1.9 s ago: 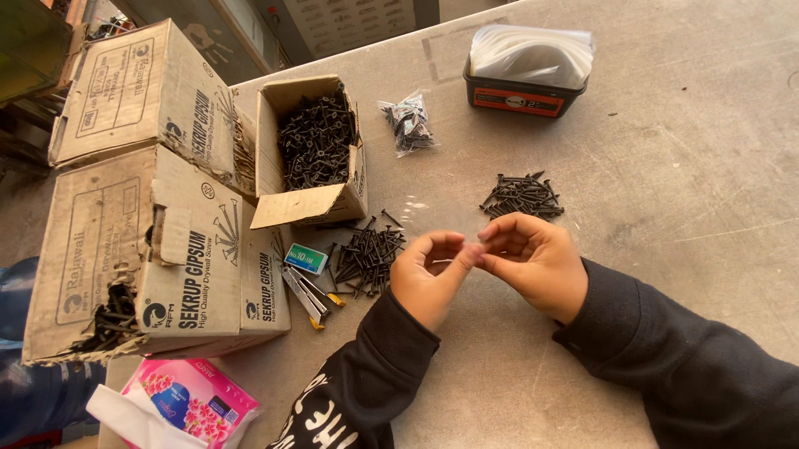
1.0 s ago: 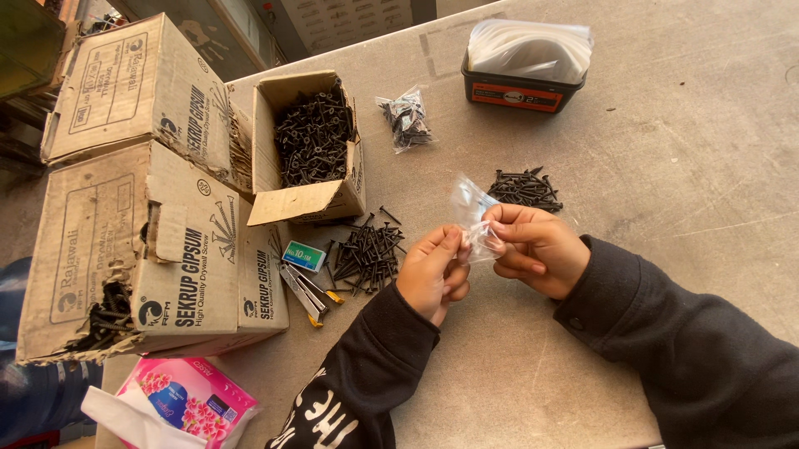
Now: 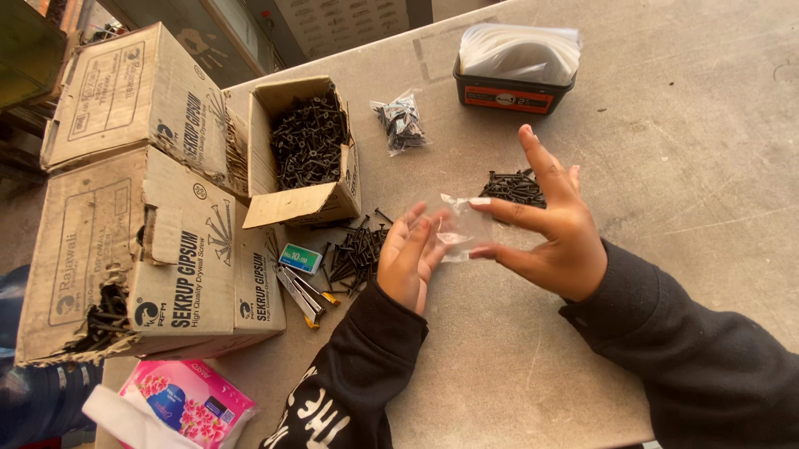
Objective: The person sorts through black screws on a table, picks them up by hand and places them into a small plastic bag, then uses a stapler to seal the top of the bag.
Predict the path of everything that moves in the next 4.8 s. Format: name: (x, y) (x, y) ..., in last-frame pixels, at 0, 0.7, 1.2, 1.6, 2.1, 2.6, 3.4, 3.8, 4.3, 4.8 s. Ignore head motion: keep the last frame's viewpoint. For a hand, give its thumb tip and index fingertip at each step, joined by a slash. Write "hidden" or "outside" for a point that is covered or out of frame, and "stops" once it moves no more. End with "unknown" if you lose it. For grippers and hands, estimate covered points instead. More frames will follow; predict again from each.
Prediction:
black screw: hidden hidden hidden hidden (494, 222) (497, 219) (472, 215) hidden hidden hidden
left hand: (426, 218)/(425, 205) (443, 234)/(373, 194) (501, 254)/(474, 194) (491, 239)/(466, 184) (491, 239)/(455, 192) (494, 240)/(467, 195) (487, 230)/(472, 198) (491, 229)/(463, 196) (489, 227)/(455, 199) (488, 235)/(466, 190)
right hand: (476, 254)/(477, 206) (498, 249)/(486, 207) (514, 215)/(511, 194) (510, 216)/(512, 207) (510, 219)/(507, 214) (505, 217)/(506, 214) (486, 220)/(489, 215) (489, 209)/(482, 199) (511, 238)/(521, 224) (515, 227)/(530, 224)

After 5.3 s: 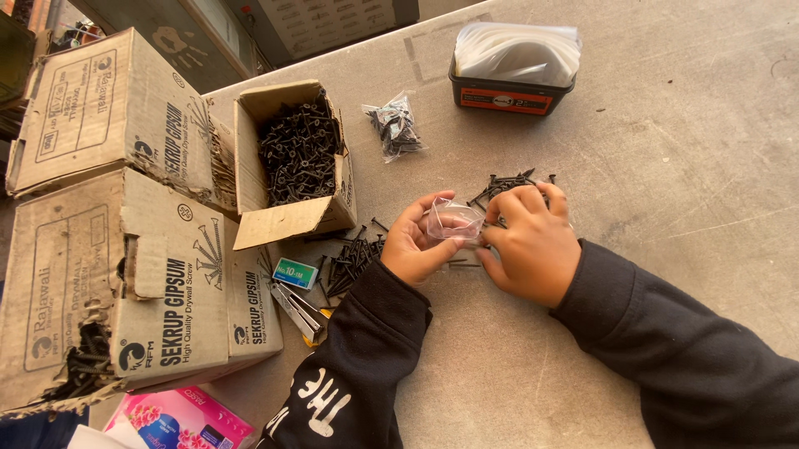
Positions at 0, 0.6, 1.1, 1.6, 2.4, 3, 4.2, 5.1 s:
small clear plastic bag: (454, 229) (456, 232) (465, 238) (466, 235) (481, 236) (476, 238) stops
left hand: (466, 241)/(451, 195) (478, 240)/(461, 194) (488, 260)/(477, 204) (483, 245)/(471, 202) (503, 248)/(493, 205) (498, 243)/(487, 203) (485, 245)/(478, 198) (481, 241)/(477, 203)
right hand: (481, 251)/(494, 247) (471, 227)/(481, 222) (481, 247)/(465, 227) (535, 218)/(535, 199) (516, 197)/(523, 180) (495, 225)/(499, 227) (496, 210)/(488, 203) (532, 209)/(522, 194)

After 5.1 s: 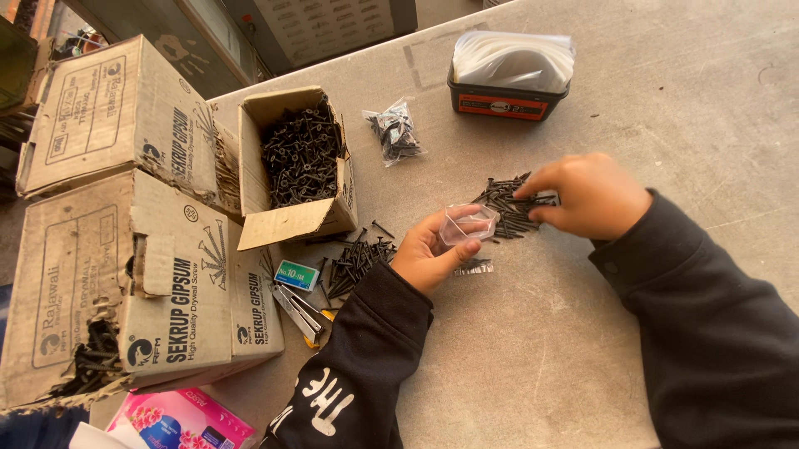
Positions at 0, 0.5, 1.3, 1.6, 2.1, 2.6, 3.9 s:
right hand: (528, 212)/(519, 197) (532, 213)/(536, 205) (473, 218)/(475, 212) (460, 223)/(465, 221) (473, 199)/(476, 197) (478, 199)/(459, 191) (569, 200)/(562, 199)

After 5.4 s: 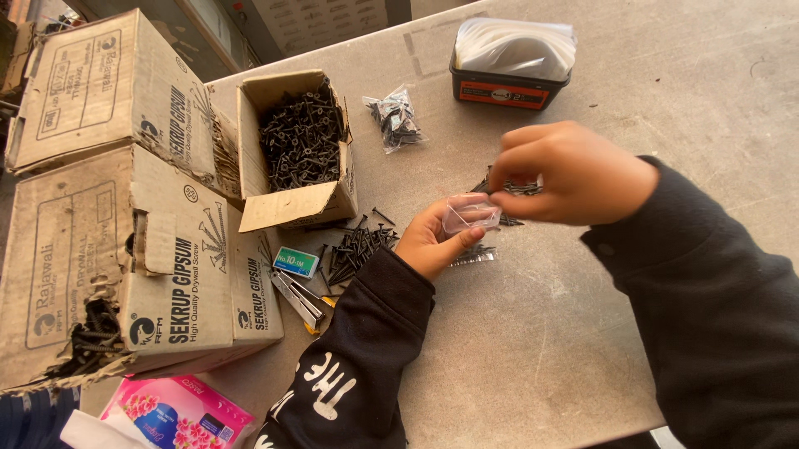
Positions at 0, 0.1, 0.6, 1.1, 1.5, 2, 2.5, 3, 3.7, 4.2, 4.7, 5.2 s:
small clear plastic bag: (472, 227) (470, 231) (472, 227) (473, 229) (480, 241) (480, 253) (471, 230) (467, 233) (479, 230) (488, 226) stops
left hand: (482, 231)/(486, 201) (481, 233)/(480, 198) (482, 233)/(487, 203) (484, 243)/(487, 208) (492, 260)/(501, 213) (489, 256)/(496, 212) (488, 241)/(482, 207) (482, 235)/(482, 219) (495, 261)/(494, 214) (478, 232)/(483, 224) (477, 234)/(482, 221) (484, 230)/(482, 218)
right hand: (492, 199)/(501, 197) (484, 210)/(492, 202) (501, 187)/(485, 178) (548, 200)/(545, 192) (552, 192)/(558, 187) (554, 185)/(558, 182) (531, 197)/(526, 196) (476, 210)/(487, 210) (497, 222)/(503, 221) (563, 192)/(548, 187) (560, 207)/(554, 206) (544, 198)/(548, 194)

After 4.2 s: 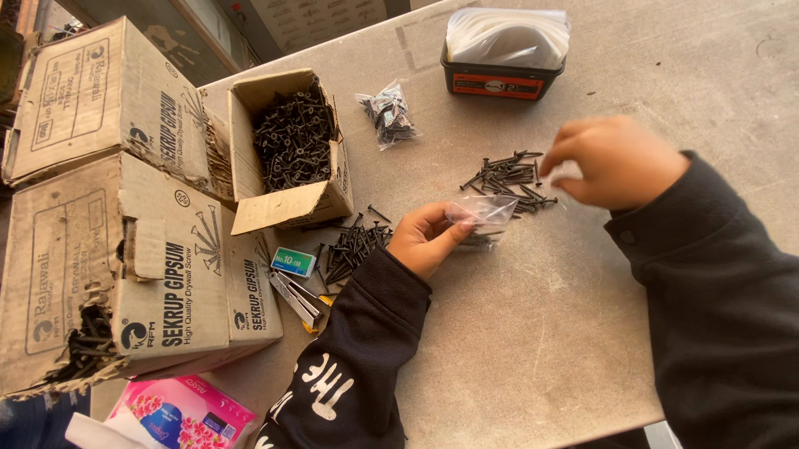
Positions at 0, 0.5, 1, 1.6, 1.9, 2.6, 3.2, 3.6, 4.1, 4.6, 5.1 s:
black screw: hidden hidden hidden hidden hidden hidden hidden hidden (537, 150) (511, 171) (478, 197)
left hand: (470, 226)/(476, 218) (470, 228)/(475, 215) (477, 224)/(475, 211) (478, 223)/(476, 209) (482, 220)/(480, 207) (480, 231)/(481, 198) stops
right hand: (558, 183)/(543, 178) (555, 198)/(550, 197) (539, 189)/(544, 185) (542, 184)/(548, 171) (491, 197)/(488, 174) (483, 219)/(482, 219) (548, 151)/(538, 136) (532, 168)/(538, 162) (547, 156)/(550, 156) (544, 187)/(553, 185) (489, 209)/(505, 205)

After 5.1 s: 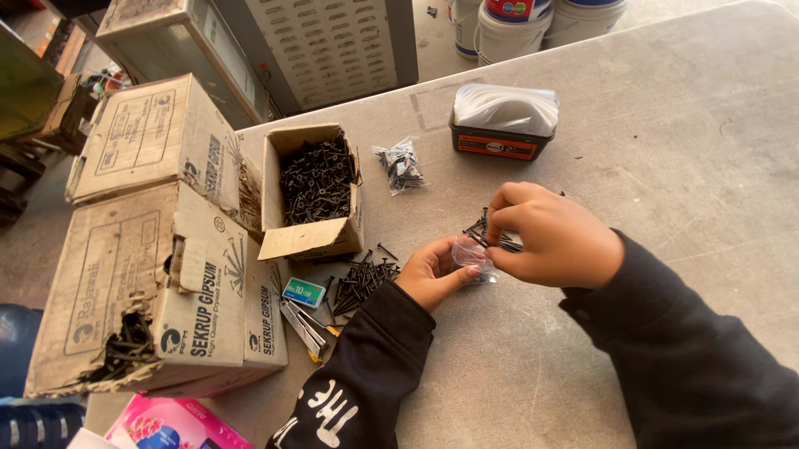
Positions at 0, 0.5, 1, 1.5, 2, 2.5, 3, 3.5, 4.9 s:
black screw: (562, 193) (562, 193) (531, 197) (523, 216) (519, 217) hidden hidden hidden hidden
right hand: (491, 252)/(505, 250) (479, 261)/(480, 252) (536, 197)/(531, 194) (526, 222)/(512, 220) (531, 218)/(523, 212) (484, 255)/(484, 250) (526, 202)/(523, 195) (515, 225)/(521, 220) (539, 212)/(531, 206)

